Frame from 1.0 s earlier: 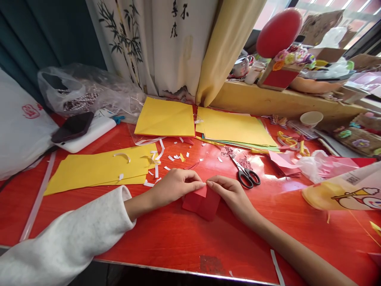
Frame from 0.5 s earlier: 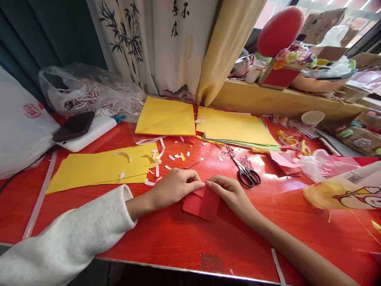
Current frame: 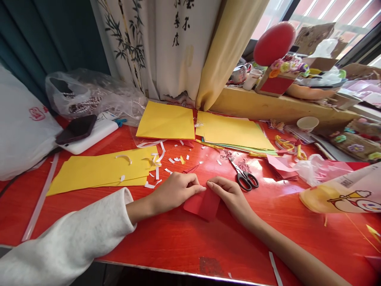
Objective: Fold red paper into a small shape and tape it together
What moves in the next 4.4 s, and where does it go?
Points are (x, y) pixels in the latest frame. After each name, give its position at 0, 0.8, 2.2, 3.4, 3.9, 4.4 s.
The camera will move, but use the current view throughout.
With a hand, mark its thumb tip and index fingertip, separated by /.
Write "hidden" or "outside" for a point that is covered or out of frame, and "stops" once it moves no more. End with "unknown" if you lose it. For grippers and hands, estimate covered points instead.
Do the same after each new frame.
small folded red paper: (203, 203) (200, 210) (207, 194) (204, 195) (204, 194) (200, 194)
left hand: (206, 187)/(196, 194) (208, 193)/(195, 198) (205, 182)/(201, 189) (206, 181)/(202, 189) (204, 180)/(202, 187) (202, 178)/(196, 187)
right hand: (208, 183)/(207, 192) (205, 190)/(203, 197) (218, 171)/(200, 177) (212, 178)/(203, 187) (213, 178)/(200, 184) (205, 187)/(198, 183)

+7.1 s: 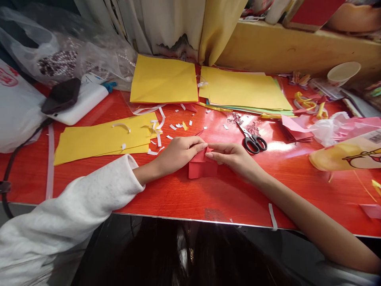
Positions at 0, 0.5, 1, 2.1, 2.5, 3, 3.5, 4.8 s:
left hand: (207, 144)/(208, 152) (205, 147)/(206, 150) (208, 147)/(208, 151) (207, 149)/(211, 149) (207, 151)/(211, 151) (208, 150)/(210, 150) (209, 150)/(207, 154) (204, 143)/(204, 144)
right hand: (207, 154)/(199, 145) (207, 156)/(199, 144) (205, 164)/(197, 155) (205, 163)/(205, 163) (205, 165)/(205, 166) (205, 165)/(197, 146) (211, 146)/(206, 158) (206, 157)/(204, 159)

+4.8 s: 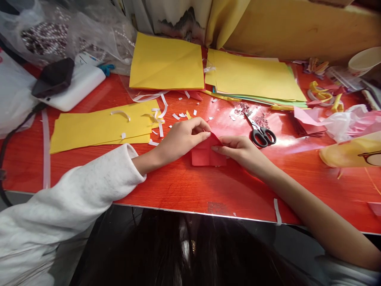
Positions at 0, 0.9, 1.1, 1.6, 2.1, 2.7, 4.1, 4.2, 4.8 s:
small folded red paper: (208, 152) (218, 149) (217, 151) stops
left hand: (210, 134)/(209, 135) (207, 133)/(215, 133) (207, 136)/(218, 138) (213, 134)/(213, 139) (212, 137)/(213, 139) (212, 139)/(212, 140) (215, 138)/(208, 143) (213, 129)/(206, 142) (207, 136)/(212, 135)
right hand: (212, 149)/(209, 151) (224, 130)/(214, 134) (221, 133)/(213, 139) (216, 140)/(209, 143) (214, 147)/(209, 146) (212, 152)/(208, 150) (211, 149)/(210, 150) (212, 148)/(209, 149) (214, 150)/(208, 145)

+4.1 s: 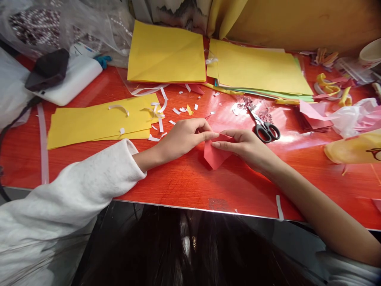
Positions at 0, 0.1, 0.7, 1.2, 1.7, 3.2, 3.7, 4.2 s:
left hand: (217, 133)/(210, 139) (215, 124)/(207, 138) (209, 131)/(214, 130) (210, 135)/(218, 135) (209, 133)/(218, 135) (215, 131)/(218, 135) (211, 131)/(214, 135) (214, 136)/(218, 136)
right hand: (213, 145)/(211, 146) (213, 144)/(210, 145) (216, 145)/(210, 140) (216, 146)/(209, 140) (216, 145)/(209, 139) (224, 133)/(225, 138) (226, 135)/(223, 141) (225, 134)/(222, 140)

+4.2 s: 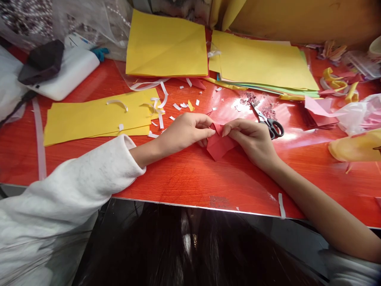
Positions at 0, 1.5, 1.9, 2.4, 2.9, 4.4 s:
left hand: (216, 132)/(220, 133) (213, 127)/(213, 134) (215, 130)/(215, 135) (219, 131)/(216, 137) (218, 132)/(212, 137) (221, 127)/(209, 135)
right hand: (227, 130)/(224, 137) (225, 135)/(222, 143) (225, 136)/(223, 143) (225, 137)/(223, 145) (225, 137)/(224, 146) (221, 130)/(220, 139)

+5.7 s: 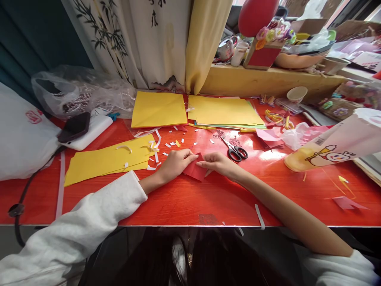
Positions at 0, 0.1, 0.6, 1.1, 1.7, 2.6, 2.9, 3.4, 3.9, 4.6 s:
small folded red paper: (196, 168) (196, 169) (196, 169) (194, 172) (193, 174) (194, 176) (194, 175) (192, 171) (197, 159) (195, 158)
left hand: (198, 155)/(194, 163) (199, 155)/(195, 163) (198, 155)/(194, 163) (200, 155)/(195, 163) (199, 157)/(196, 164) (200, 159)/(197, 163) (199, 157)/(196, 162) (196, 153)/(193, 158) (196, 153)/(196, 151) (194, 152)/(199, 148)
right hand: (196, 165)/(208, 168) (196, 166)/(209, 167) (196, 167)/(207, 168) (196, 170)/(206, 172) (196, 172)/(212, 169) (196, 166)/(195, 172) (197, 167)/(199, 173) (199, 171)/(192, 164) (203, 152)/(202, 150) (204, 155)/(198, 149)

